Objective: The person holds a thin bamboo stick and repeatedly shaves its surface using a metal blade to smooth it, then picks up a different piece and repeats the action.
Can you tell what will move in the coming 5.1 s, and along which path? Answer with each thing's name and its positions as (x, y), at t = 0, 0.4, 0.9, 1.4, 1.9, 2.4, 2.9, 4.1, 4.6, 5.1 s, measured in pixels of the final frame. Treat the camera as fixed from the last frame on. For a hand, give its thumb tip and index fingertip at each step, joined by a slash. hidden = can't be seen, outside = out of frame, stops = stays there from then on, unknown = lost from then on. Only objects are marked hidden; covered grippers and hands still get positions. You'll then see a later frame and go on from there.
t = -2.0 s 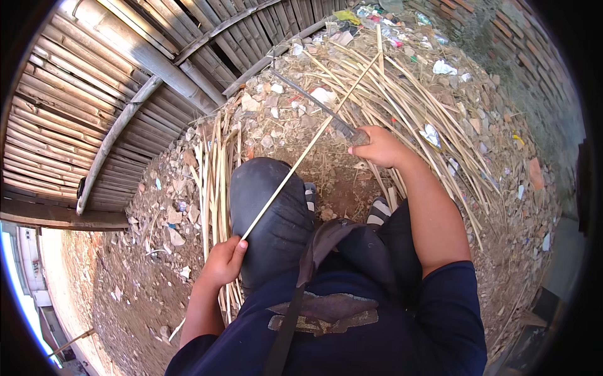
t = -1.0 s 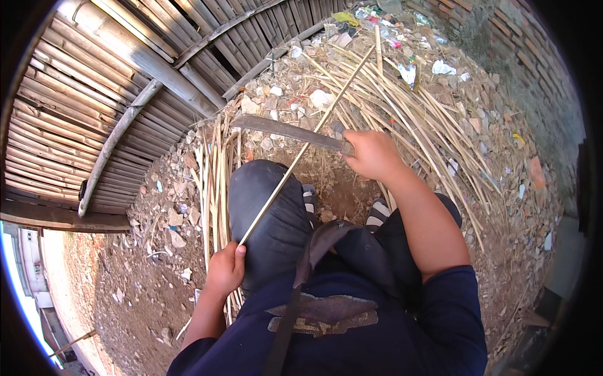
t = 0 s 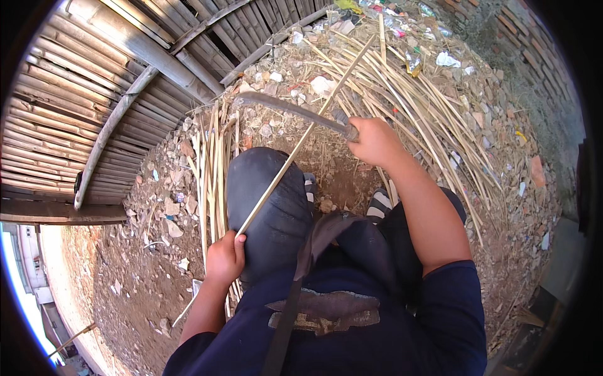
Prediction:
thin bamboo stick: (287, 164) (293, 162) (292, 164) (293, 163) (295, 164) (298, 167) (299, 170) (297, 162) (297, 161) (298, 167)
metal machete: (301, 112) (311, 108) (298, 127) (304, 121) (307, 120) (310, 116) (328, 97) (317, 108) (313, 118) (325, 105)
right hand: (355, 142)/(356, 129) (347, 155)/(350, 143) (351, 153)/(349, 139) (357, 148)/(356, 136) (359, 147)/(357, 134) (364, 147)/(360, 132) (372, 137)/(371, 123) (363, 142)/(365, 132) (364, 150)/(363, 137) (367, 143)/(366, 130)

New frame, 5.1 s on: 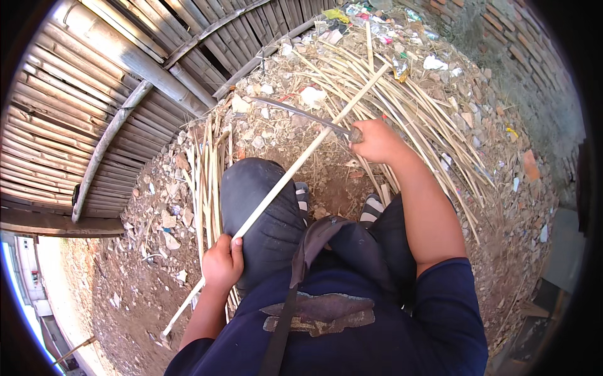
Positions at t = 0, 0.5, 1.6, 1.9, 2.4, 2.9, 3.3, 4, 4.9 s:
thin bamboo stick: (286, 177) (285, 181) (286, 179) (280, 188) (283, 187) (284, 187) (283, 186) (287, 181) (284, 178)
metal machete: (309, 116) (320, 105) (323, 106) (309, 131) (319, 104) (300, 127) (312, 106) (330, 95) (327, 90)
right hand: (351, 149)/(351, 137) (353, 141)/(355, 129) (364, 139)/(371, 130) (359, 154)/(358, 144) (356, 143)/(361, 133) (352, 149)/(355, 137) (357, 141)/(360, 132) (365, 136)/(370, 127) (362, 137)/(365, 124)

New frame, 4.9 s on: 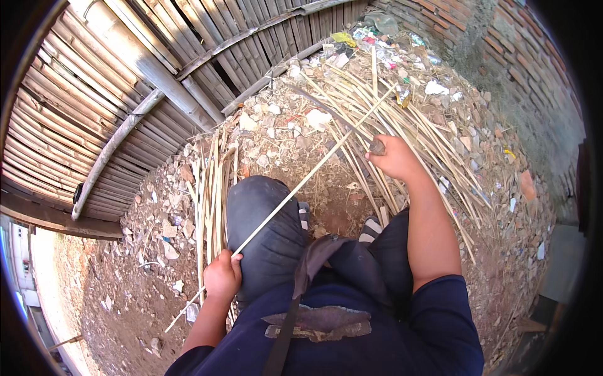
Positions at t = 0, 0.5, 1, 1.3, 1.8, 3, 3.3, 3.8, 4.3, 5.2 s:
metal machete: (335, 115) (333, 113) (337, 107) (314, 142) (314, 127) (324, 131) (315, 134) (323, 127) (329, 121) (307, 145)
right hand: (366, 161)/(370, 148) (363, 159)/(367, 152) (367, 157)/(369, 148) (360, 172)/(358, 161) (355, 166)/(355, 154) (367, 166)/(374, 156) (357, 171)/(361, 159) (358, 166)/(361, 155) (360, 164)/(364, 147) (352, 177)/(354, 162)

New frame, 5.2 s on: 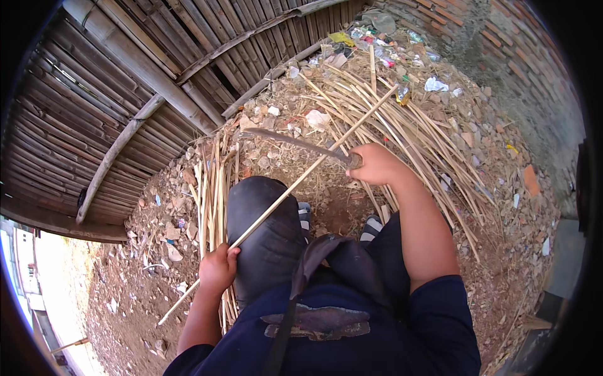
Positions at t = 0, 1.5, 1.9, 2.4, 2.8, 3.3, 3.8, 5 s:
metal machete: (305, 145) (304, 149) (313, 134) (310, 137) (322, 125) (306, 144) (297, 161) (316, 125)
right hand: (351, 175)/(353, 160) (351, 173)/(352, 157) (354, 167)/(357, 152) (350, 169)/(353, 158) (358, 162)/(362, 148) (351, 169)/(352, 158) (346, 177)/(348, 165) (354, 157)/(363, 148)

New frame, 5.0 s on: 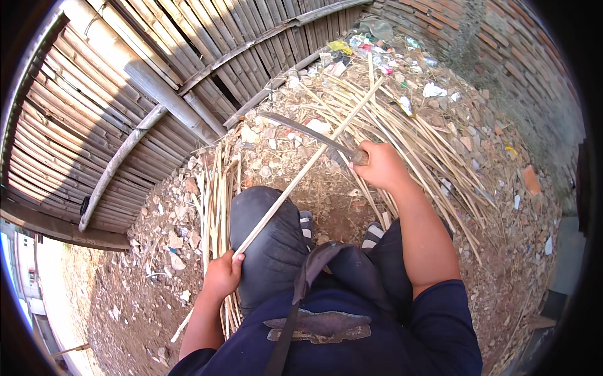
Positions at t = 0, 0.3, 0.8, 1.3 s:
metal machete: (316, 135) (311, 143) (307, 146) (307, 146)
right hand: (354, 166)/(362, 156) (350, 172)/(359, 161) (347, 176)/(350, 163) (344, 177)/(348, 167)

